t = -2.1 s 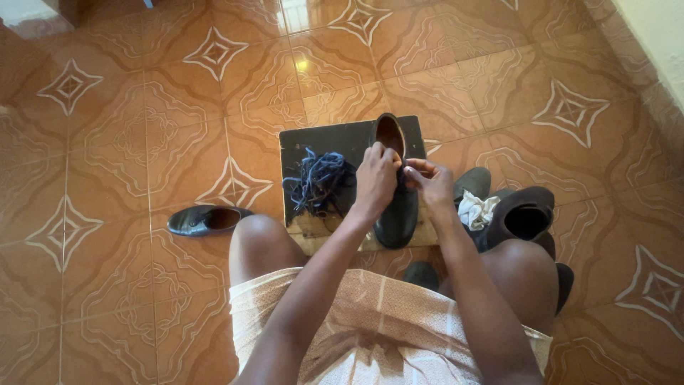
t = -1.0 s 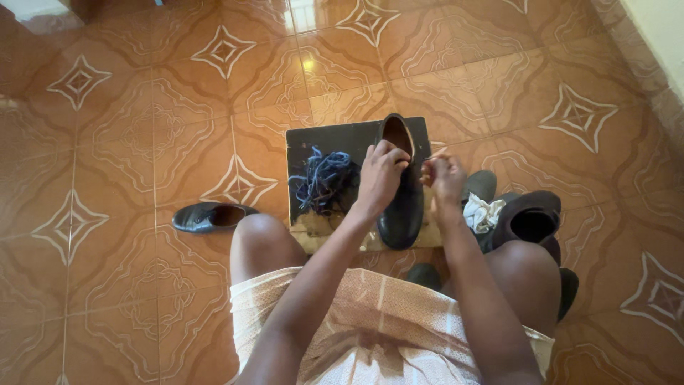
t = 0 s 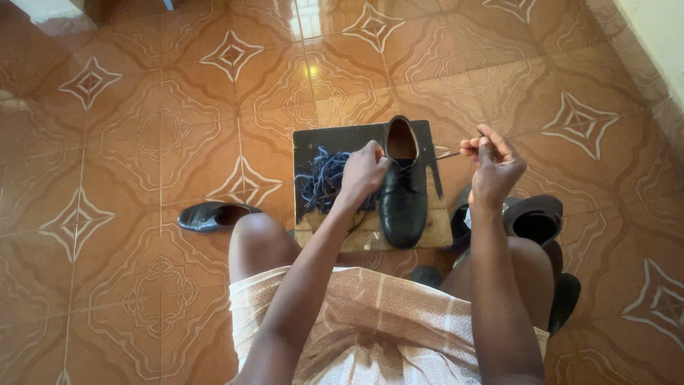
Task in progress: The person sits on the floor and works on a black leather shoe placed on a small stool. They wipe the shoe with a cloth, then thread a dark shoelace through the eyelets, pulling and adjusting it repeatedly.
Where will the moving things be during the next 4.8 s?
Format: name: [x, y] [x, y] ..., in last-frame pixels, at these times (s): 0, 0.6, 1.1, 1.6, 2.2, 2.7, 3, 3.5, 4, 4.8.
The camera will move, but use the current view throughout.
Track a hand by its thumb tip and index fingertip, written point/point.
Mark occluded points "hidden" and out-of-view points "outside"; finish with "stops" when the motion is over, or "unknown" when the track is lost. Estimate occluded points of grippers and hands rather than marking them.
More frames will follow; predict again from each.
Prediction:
dark shoelace: [417, 160] [407, 160] [398, 159] [397, 158] [399, 159] [399, 159] [398, 168] [397, 168] [399, 160] [401, 170]
left hand: [385, 157]/[377, 156] [396, 156]/[394, 148] [397, 151]/[396, 138] [392, 139]/[394, 141] [394, 134]/[386, 106] [363, 132]/[365, 123] [388, 176]/[385, 155] [388, 177]/[381, 150] [355, 146]/[356, 143] [394, 175]/[385, 169]
right hand: [482, 136]/[481, 126] [436, 142]/[440, 135] [407, 161]/[396, 137] [403, 166]/[411, 149] [406, 160]/[405, 152] [420, 156]/[420, 149] [401, 185]/[407, 166] [408, 177]/[411, 166] [434, 159]/[429, 150] [407, 175]/[413, 173]

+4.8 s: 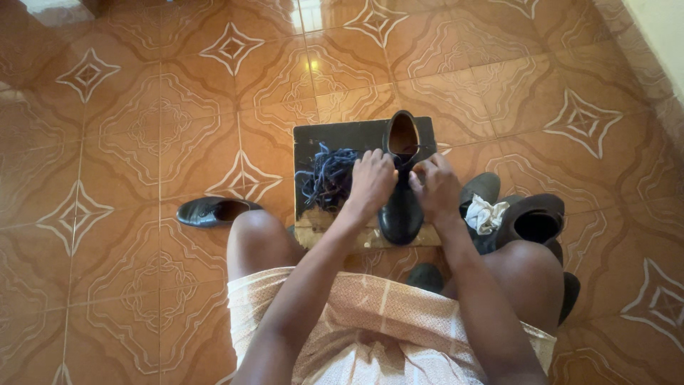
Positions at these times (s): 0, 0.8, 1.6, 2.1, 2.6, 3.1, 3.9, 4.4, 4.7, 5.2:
dark shoelace: [403, 168] [402, 165] [403, 159] [405, 159] [404, 159] [405, 154] [417, 151] [411, 164] [412, 165] [415, 171]
left hand: [396, 173]/[387, 167] [398, 165]/[389, 162] [380, 155]/[383, 153] [378, 156]/[383, 151] [376, 147]/[362, 150] [401, 129]/[399, 124] [415, 159]/[415, 140] [406, 159]/[410, 153] [404, 160]/[404, 161] [406, 168]/[403, 164]
right hand: [410, 174]/[415, 171] [407, 169]/[414, 168] [427, 164]/[430, 159] [432, 165]/[434, 154] [450, 155]/[453, 150] [421, 139]/[420, 129] [417, 147]/[416, 149] [417, 155]/[417, 136] [417, 158]/[420, 146] [428, 173]/[428, 166]

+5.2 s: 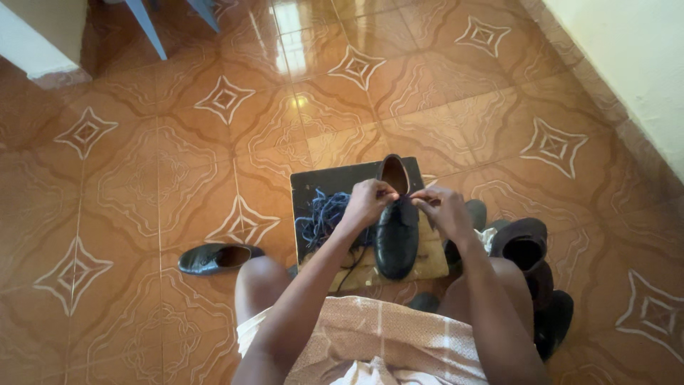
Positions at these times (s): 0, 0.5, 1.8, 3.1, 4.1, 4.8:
left hand: [394, 198]/[392, 194] [364, 201]/[360, 202] [377, 194]/[377, 196] [378, 178]/[382, 191] [388, 190]/[386, 173] [394, 204]/[395, 179]
right hand: [416, 202]/[415, 195] [437, 199]/[443, 199] [403, 208]/[409, 200] [402, 194]/[396, 193] [396, 199]/[394, 193] [399, 200]/[396, 195]

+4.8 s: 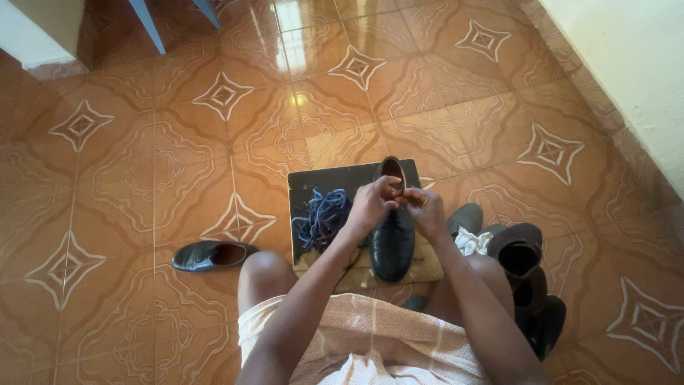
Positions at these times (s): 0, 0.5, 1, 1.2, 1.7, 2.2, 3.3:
left hand: [396, 204]/[397, 180] [393, 198]/[393, 195] [390, 201]/[390, 201] [390, 201]/[389, 202] [390, 206]/[388, 203] [381, 203]/[378, 201] [381, 206]/[376, 201]
right hand: [400, 201]/[397, 196] [395, 205]/[398, 197] [400, 202]/[401, 197] [401, 205]/[407, 195] [401, 213]/[407, 206] [408, 213]/[416, 208] [415, 203]/[414, 199]

